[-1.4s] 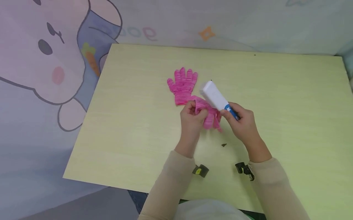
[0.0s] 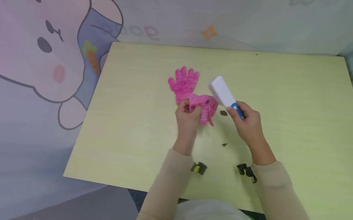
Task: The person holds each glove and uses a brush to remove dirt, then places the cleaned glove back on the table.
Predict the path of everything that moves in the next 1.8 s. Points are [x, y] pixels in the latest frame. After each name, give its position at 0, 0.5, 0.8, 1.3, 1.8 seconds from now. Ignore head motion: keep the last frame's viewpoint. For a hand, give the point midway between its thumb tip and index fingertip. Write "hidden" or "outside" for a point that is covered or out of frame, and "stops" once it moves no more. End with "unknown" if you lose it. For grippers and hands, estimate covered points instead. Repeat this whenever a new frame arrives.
pink knit glove: [204, 106] [206, 111] [194, 103] [198, 104] [198, 105]
white brush with blue handle: [227, 97] [223, 106] [235, 104] [229, 106] [223, 109]
left hand: [195, 108] [195, 108] [187, 105] [189, 105] [192, 106]
right hand: [223, 108] [222, 112] [231, 112] [228, 112] [226, 113]

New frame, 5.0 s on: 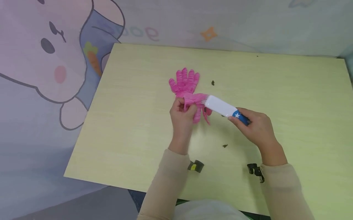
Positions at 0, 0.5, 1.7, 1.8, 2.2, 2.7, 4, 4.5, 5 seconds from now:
pink knit glove: [198, 104] [196, 102] [199, 107] [200, 109] [202, 108] [210, 119] [215, 119] [214, 117] [214, 115]
white brush with blue handle: [226, 109] [231, 108] [230, 109] [228, 109] [236, 103] [235, 100] [242, 99] [246, 98] [233, 100]
left hand: [190, 106] [188, 105] [190, 107] [191, 107] [192, 106] [206, 106] [203, 108] [198, 103] [203, 102]
right hand: [227, 115] [229, 113] [230, 114] [229, 114] [231, 112] [218, 113] [223, 113] [228, 116] [228, 109]

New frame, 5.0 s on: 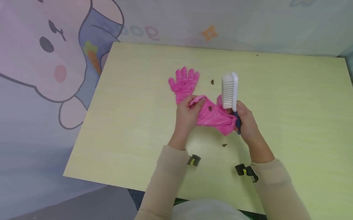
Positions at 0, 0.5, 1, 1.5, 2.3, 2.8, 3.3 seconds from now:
pink knit glove: [213, 115] [212, 116] [214, 117] [221, 109] [210, 112] stops
white brush with blue handle: [232, 100] [224, 99] [225, 98] [241, 95] [225, 101] [223, 102] [221, 102]
left hand: [202, 101] [201, 102] [204, 102] [208, 111] [207, 105] [205, 106] [204, 107]
right hand: [227, 109] [222, 109] [223, 109] [233, 104] [225, 111] unknown

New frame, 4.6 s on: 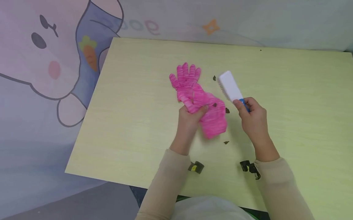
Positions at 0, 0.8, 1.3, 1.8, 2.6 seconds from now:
white brush with blue handle: [234, 92] [228, 95] [229, 96] [228, 97] [225, 99]

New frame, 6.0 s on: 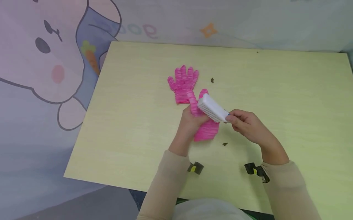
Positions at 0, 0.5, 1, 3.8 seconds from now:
pink knit glove: [204, 117] [204, 116] [204, 116] [197, 114]
white brush with blue handle: [217, 111] [222, 108] [222, 103] [230, 101]
left hand: [207, 110] [205, 110] [205, 111] [199, 111]
right hand: [225, 118] [227, 116] [226, 112] [226, 110]

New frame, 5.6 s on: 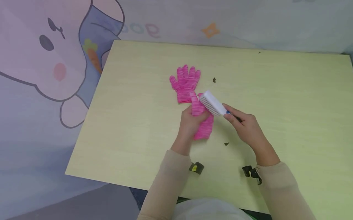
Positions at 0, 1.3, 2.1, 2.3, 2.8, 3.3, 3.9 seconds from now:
pink knit glove: [202, 116] [201, 111] [201, 111] [199, 110] [200, 109] [201, 110] [204, 114]
white brush with blue handle: [218, 107] [214, 104] [212, 104] [226, 99] [224, 101] [223, 102] [221, 102]
left hand: [204, 110] [199, 104] [199, 103] [197, 103] [196, 103] [197, 102] [201, 104]

